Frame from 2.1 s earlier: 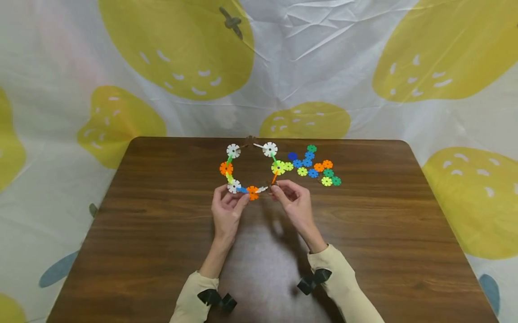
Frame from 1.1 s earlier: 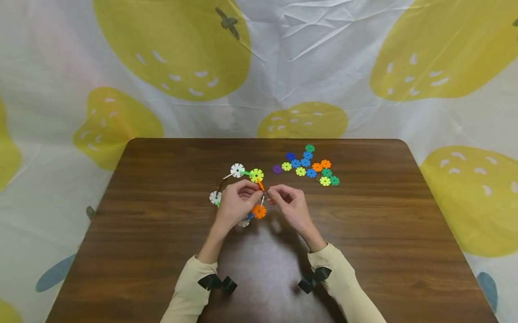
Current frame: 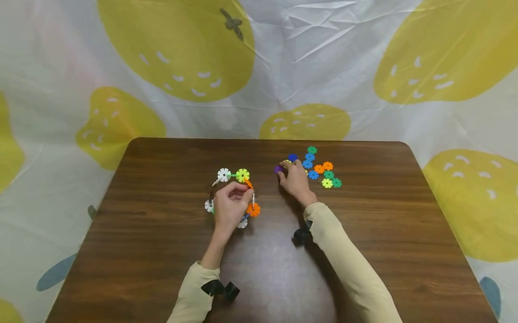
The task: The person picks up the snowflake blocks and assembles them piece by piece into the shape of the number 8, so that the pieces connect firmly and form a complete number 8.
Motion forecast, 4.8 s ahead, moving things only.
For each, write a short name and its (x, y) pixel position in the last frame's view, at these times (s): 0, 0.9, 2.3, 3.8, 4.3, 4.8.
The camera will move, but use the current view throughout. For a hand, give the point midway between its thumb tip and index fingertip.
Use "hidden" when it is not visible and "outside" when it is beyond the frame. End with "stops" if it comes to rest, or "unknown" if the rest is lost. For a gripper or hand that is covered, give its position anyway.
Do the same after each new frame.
purple snowflake block: (278, 169) (273, 181) (259, 188) stops
right hand: (281, 168) (276, 177) (265, 184) (287, 163) (289, 164) (286, 167)

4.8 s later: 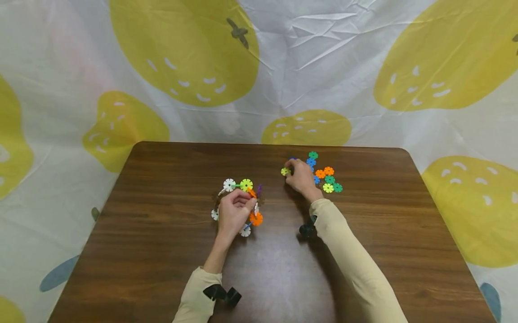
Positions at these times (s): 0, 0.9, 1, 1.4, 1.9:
yellow-green snowflake block: (286, 171) (270, 179) (268, 182) (265, 183) (262, 185)
right hand: (288, 171) (275, 175) (273, 176) (269, 179) (268, 182)

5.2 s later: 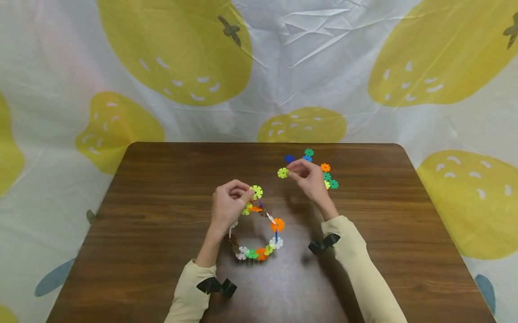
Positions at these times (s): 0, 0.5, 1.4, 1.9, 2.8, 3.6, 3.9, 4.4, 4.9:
yellow-green snowflake block: (257, 192) (258, 194) (256, 196) (257, 193) (257, 195) (260, 194) (261, 195) (258, 197) (262, 201)
yellow-green snowflake block: (282, 173) (261, 181) (260, 187) (261, 183) (258, 185) (261, 184) (262, 185) (259, 187) (263, 191)
blue snowflake block: hidden (311, 176) (311, 176) (311, 176) (310, 176) (285, 170) (269, 173) (263, 176) (265, 182)
right hand: (288, 170) (269, 177) (267, 182) (269, 179) (309, 173) (288, 167) (275, 170) (268, 174) (269, 180)

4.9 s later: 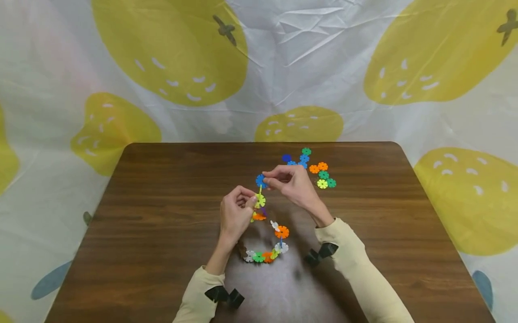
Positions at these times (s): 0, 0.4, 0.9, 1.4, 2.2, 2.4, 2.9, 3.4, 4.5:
multicolored snowflake block ring: (261, 236) (261, 236) (269, 238) (269, 236) (270, 234) (271, 236) (272, 240) (271, 247) (262, 254)
purple snowflake block: (263, 212) (263, 212) (268, 212) (266, 212) (263, 213) (264, 214) (265, 216) (267, 221) (262, 229)
yellow-green snowflake block: (259, 201) (259, 201) (262, 202) (260, 203) (254, 206) (255, 207) (256, 209) (258, 212) (255, 218)
yellow-green snowflake block: (261, 190) (261, 190) (262, 192) (258, 193) (251, 196) (251, 198) (253, 199) (256, 202) (255, 207)
blue snowflake block: (261, 181) (263, 181) (260, 182) (257, 184) (249, 186) (251, 187) (252, 190) (256, 191) (256, 197)
yellow-green snowflake block: (322, 184) (322, 184) (322, 184) (322, 184) (322, 184) (322, 184) (306, 181) (275, 181) (260, 190)
left hand: (259, 195) (259, 194) (261, 195) (259, 181) (250, 182) (252, 182) (254, 185) (258, 186) (258, 191)
right hand: (266, 180) (268, 180) (264, 177) (262, 178) (323, 180) (323, 182) (309, 177) (279, 178) (268, 184)

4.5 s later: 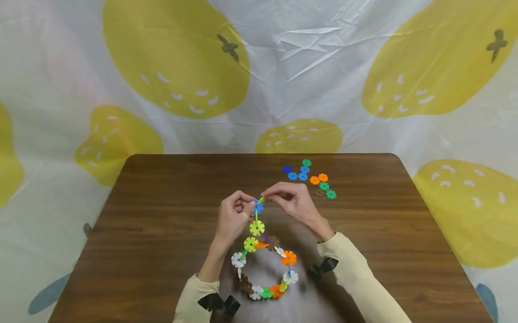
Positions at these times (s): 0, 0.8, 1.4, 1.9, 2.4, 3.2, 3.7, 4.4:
multicolored snowflake block ring: (264, 265) (276, 259) (281, 256) (276, 257) (273, 262) (270, 267) (276, 258) (279, 249)
purple snowflake block: (264, 239) (271, 235) (273, 231) (271, 233) (270, 237) (269, 240) (271, 237) (269, 231)
blue snowflake block: (257, 207) (257, 207) (256, 204) (258, 205) (259, 206) (260, 210) (255, 212) (247, 212)
yellow-green snowflake block: (261, 200) (260, 197) (259, 193) (260, 194) (263, 196) (263, 201) (259, 203) (250, 201)
green snowflake block: (331, 194) (331, 194) (331, 192) (316, 196) (277, 185) (268, 192) (261, 194) (252, 191)
left hand: (259, 201) (258, 200) (257, 197) (258, 197) (260, 198) (261, 202) (259, 198) (252, 188)
right hand: (269, 194) (289, 183) (331, 191) (320, 192) (282, 183) (272, 189) (267, 188) (282, 183)

